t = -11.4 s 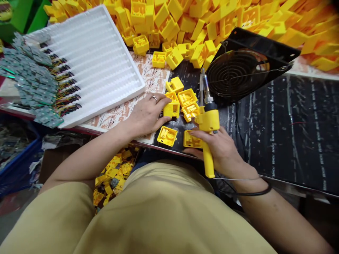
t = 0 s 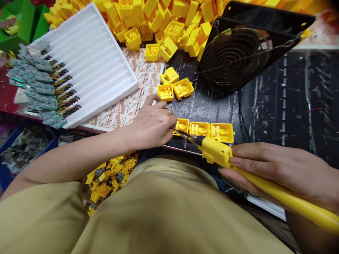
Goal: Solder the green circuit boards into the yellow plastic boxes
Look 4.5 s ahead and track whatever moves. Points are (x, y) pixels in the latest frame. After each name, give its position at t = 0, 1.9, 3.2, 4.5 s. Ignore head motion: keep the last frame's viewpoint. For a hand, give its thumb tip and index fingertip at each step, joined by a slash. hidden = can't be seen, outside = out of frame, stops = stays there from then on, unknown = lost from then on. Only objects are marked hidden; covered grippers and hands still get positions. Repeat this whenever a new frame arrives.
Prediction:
yellow soldering gun: (218, 153) (221, 147) hidden (228, 111)
yellow plastic box: (222, 133) (222, 133) (222, 133) (215, 137)
green circuit board: hidden hidden (154, 132) (171, 122)
left hand: (171, 126)/(166, 130) (170, 121)/(168, 125) (117, 80)/(122, 85) (179, 126)/(184, 120)
right hand: (229, 169)/(232, 165) (230, 162)/(230, 159) unknown

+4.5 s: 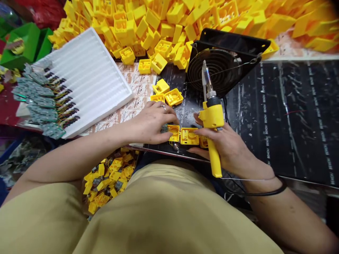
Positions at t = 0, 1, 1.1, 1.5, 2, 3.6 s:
yellow soldering gun: (212, 118) (247, 166) (243, 165) (232, 160) (245, 160) (235, 151)
yellow plastic box: (173, 133) (167, 137) (166, 137) (163, 139) stops
yellow plastic box: (204, 141) (214, 137) stops
left hand: (172, 132)/(176, 126) (177, 133)/(175, 136) (178, 133)/(176, 135) (177, 132)/(175, 135) (177, 132)/(175, 134) (185, 122)/(183, 124)
right hand: (191, 148)/(193, 134) (249, 182)/(265, 162) (246, 178)/(256, 163) (243, 173)/(246, 174) (246, 173)/(256, 174) (243, 170)/(240, 167)

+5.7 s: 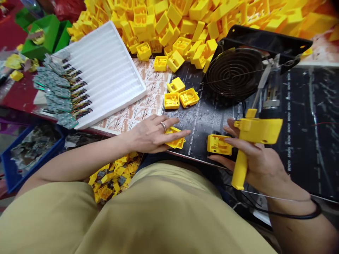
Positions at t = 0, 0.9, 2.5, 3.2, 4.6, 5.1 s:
yellow soldering gun: hidden (259, 128) hidden (193, 121) (213, 152) (230, 153)
yellow plastic box: (189, 97) (193, 124) (197, 138) stops
yellow plastic box: (176, 86) (185, 101) (172, 102) stops
left hand: (170, 145)/(188, 133) (189, 127)/(202, 121) (59, 67)/(62, 64) (139, 130)/(142, 122) (169, 127)/(169, 129) (169, 125)/(167, 129)

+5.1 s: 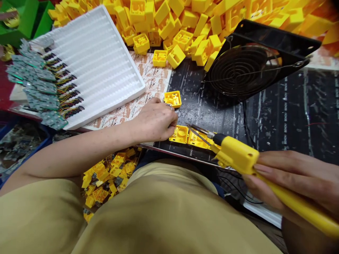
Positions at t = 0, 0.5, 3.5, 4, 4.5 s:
yellow soldering gun: (238, 155) hidden (239, 120) (253, 128) (249, 160)
yellow plastic box: (221, 140) (221, 140) (217, 142) (214, 141) (216, 142)
left hand: (170, 125)/(167, 129) (171, 126)/(170, 129) (173, 120)/(182, 113) (178, 125)/(174, 129) (182, 126)/(179, 127)

